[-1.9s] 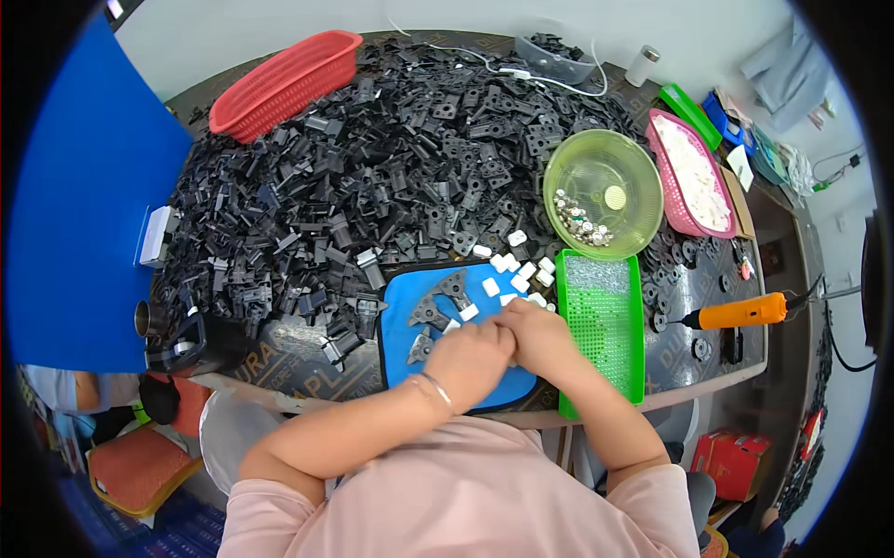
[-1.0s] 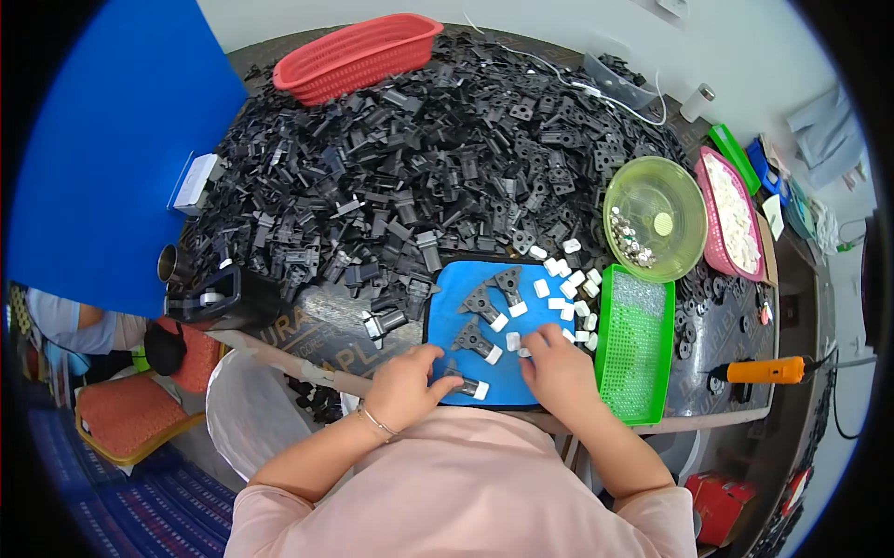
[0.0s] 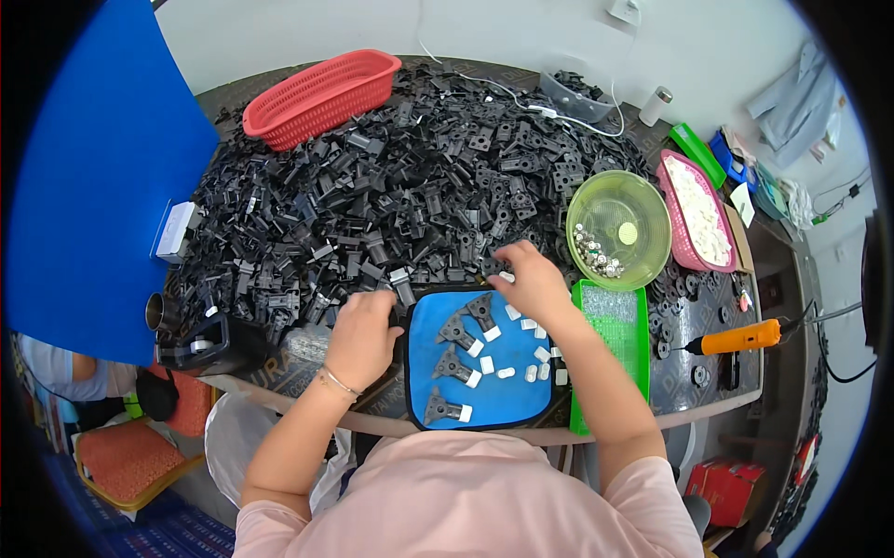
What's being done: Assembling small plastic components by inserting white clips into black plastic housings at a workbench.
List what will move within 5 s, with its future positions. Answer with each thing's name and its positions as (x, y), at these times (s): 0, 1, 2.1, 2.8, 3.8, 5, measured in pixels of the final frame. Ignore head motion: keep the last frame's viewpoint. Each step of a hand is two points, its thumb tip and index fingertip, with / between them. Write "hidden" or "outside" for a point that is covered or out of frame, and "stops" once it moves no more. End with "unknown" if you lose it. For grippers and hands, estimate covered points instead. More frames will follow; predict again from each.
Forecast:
black plastic housing: hidden (453, 319) (477, 342) (488, 349) (530, 354) (514, 348)
small white clip: (506, 372) (506, 372) (506, 372) (503, 353) hidden (529, 367)
left hand: (393, 331)/(394, 304) (418, 308)/(439, 301) (464, 348)/(467, 325) (485, 355)/(493, 336) (516, 366)/(521, 351) (468, 316)/(456, 295)
right hand: (495, 277)/(500, 258) (482, 301)/(477, 291) (493, 352)/(495, 339) (508, 361)/(506, 345) (525, 362)/(516, 341) (504, 355)/(503, 328)

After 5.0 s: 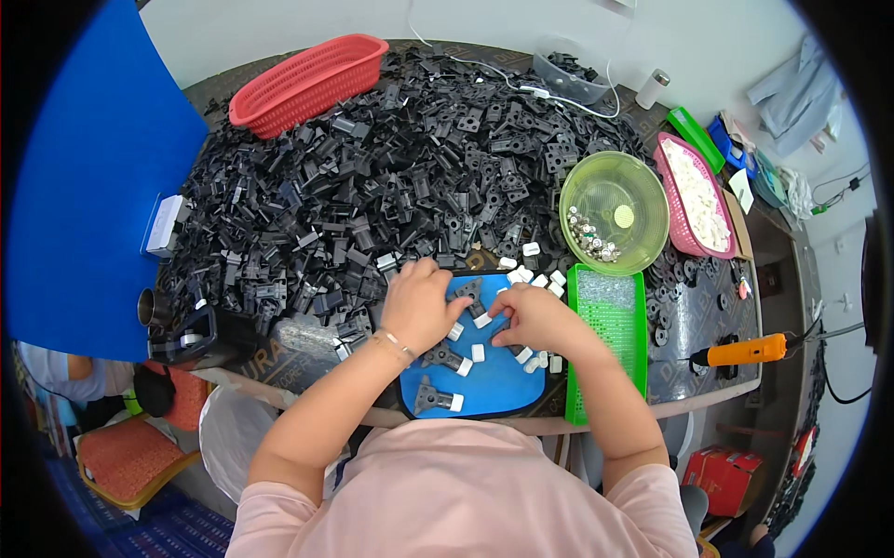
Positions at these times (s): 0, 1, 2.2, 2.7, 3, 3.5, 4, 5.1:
black housing with white clip: (472, 299) (460, 293) (465, 321) (461, 353) (461, 356) (511, 259) (456, 300) (457, 295)
left hand: (460, 302)/(448, 280) (468, 310)/(460, 288) (493, 381)/(458, 247) (491, 380)/(483, 307) (486, 370)/(477, 306) (458, 329)/(438, 266) (429, 330)/(424, 301) (431, 267)/(433, 247)
right hand: (498, 342)/(497, 314) (460, 313)/(469, 279) (455, 338)/(449, 303) (452, 372)/(455, 340) (452, 369)/(449, 342) (503, 274)/(501, 255) (449, 307)/(447, 280) (466, 252)/(462, 234)

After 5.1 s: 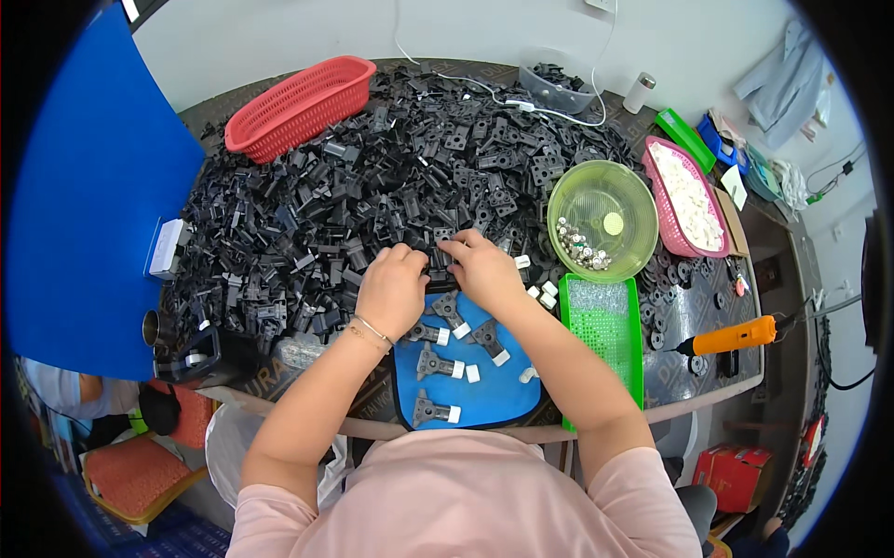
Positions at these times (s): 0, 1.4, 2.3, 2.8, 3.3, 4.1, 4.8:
black plastic housing: (485, 336) (485, 336) (485, 336) (485, 336) (485, 336) (485, 336) (470, 314)
black plastic housing: (441, 255) (439, 291) (447, 313) (439, 350) (464, 374) (495, 366) (479, 380)
left hand: (422, 284)/(423, 264) (420, 294)/(415, 257) (433, 321)/(435, 298) (441, 360)/(444, 339) (461, 387)/(468, 367) (482, 384)/(486, 375) (450, 330)/(444, 299)
right hand: (455, 268)/(451, 250) (468, 285)/(467, 266) (459, 321)/(463, 307) (491, 380)/(493, 353) (483, 377)/(478, 367) (496, 363)/(498, 335) (477, 335)/(487, 301)

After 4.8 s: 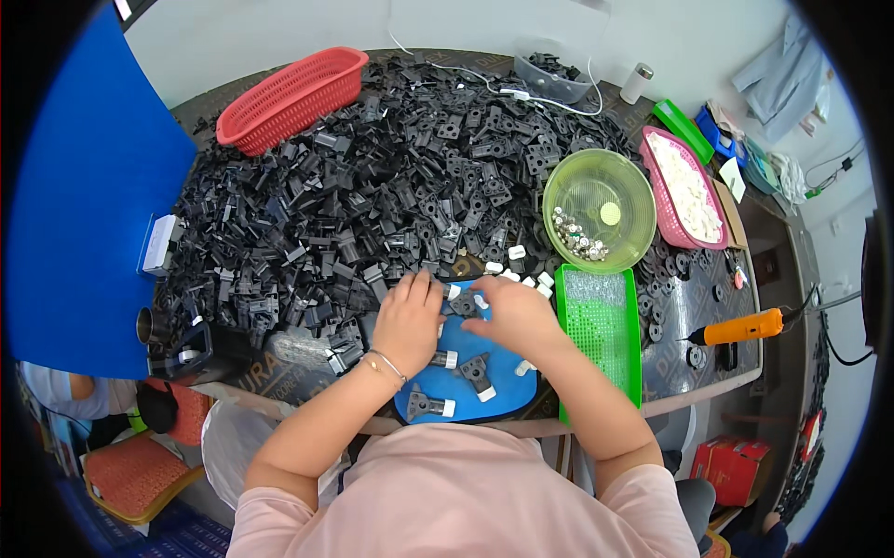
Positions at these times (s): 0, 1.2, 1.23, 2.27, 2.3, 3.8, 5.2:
black plastic housing: (465, 306) (479, 323) stops
black plastic housing: hidden (461, 258) (460, 262) (419, 325) (419, 325) (428, 312) hidden
left hand: (446, 322)/(440, 290) (356, 284)/(360, 262) (349, 281)/(353, 257) (407, 319)/(404, 290) (405, 312)/(400, 282) (420, 318)/(422, 298) (499, 383)/(515, 367)
right hand: (473, 327)/(483, 293) (468, 276)/(470, 252) (467, 279)/(469, 255) (443, 324)/(430, 309) (446, 324)/(434, 308) (521, 268)/(508, 253) (524, 330)/(513, 318)

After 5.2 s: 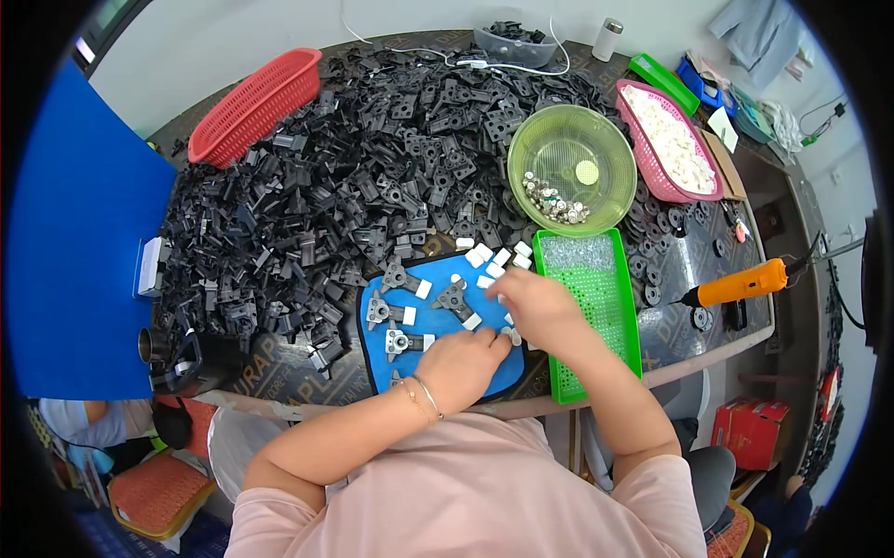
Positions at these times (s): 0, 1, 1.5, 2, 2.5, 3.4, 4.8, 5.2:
black plastic housing: hidden hidden (477, 207) (445, 255) (440, 295) (431, 304) stops
left hand: (483, 363)/(499, 345) (440, 268)/(432, 252) (387, 262)/(374, 251) (413, 265)/(408, 246) (408, 288)/(432, 277) (429, 318)/(434, 288) (413, 307)/(423, 288) (424, 308)/(432, 293)
right hand: (505, 305)/(491, 294) (492, 263)/(479, 254) (480, 219)/(479, 211) (467, 260)/(464, 252) (462, 296)/(465, 276) (453, 309)/(451, 297) (441, 311)/(437, 290) (458, 322)/(456, 290)

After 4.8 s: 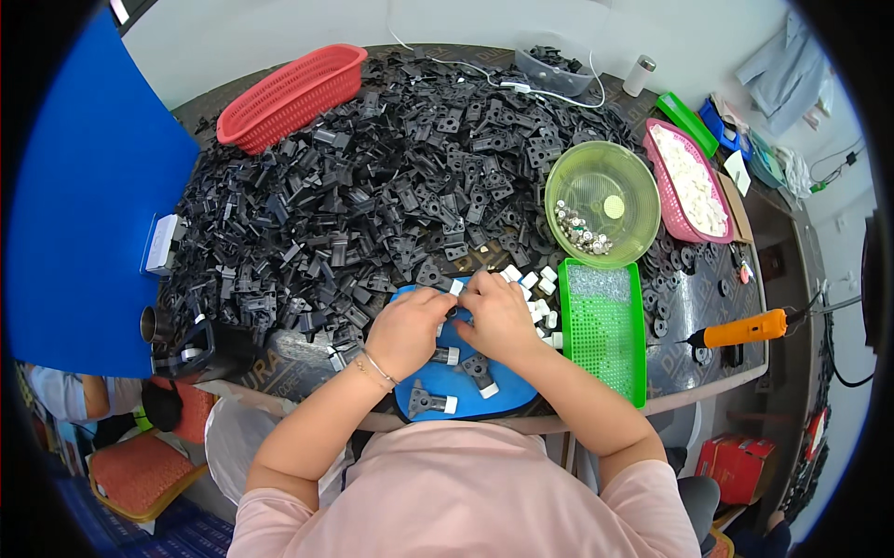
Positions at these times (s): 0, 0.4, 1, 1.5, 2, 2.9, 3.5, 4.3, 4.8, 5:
black plastic housing: hidden hidden hidden hidden hidden (488, 211) (450, 301) (452, 319) (414, 295) (418, 301)
left hand: (440, 319)/(452, 302) (451, 321)/(459, 308) (457, 310)/(458, 291) (474, 345)/(461, 309) (475, 350)/(456, 318) (383, 224)/(378, 206) (415, 273)/(437, 276) (439, 326)/(440, 301) (405, 314)/(399, 282) (412, 318)/(406, 287)
right hand: (463, 326)/(462, 305) (479, 337)/(481, 307) (495, 343)/(496, 315) (487, 334)/(490, 306) (488, 328)/(484, 299) (491, 229)/(496, 223) (471, 308)/(468, 283) (470, 322)/(471, 306) (525, 295)/(519, 278) (521, 290)/(513, 276)

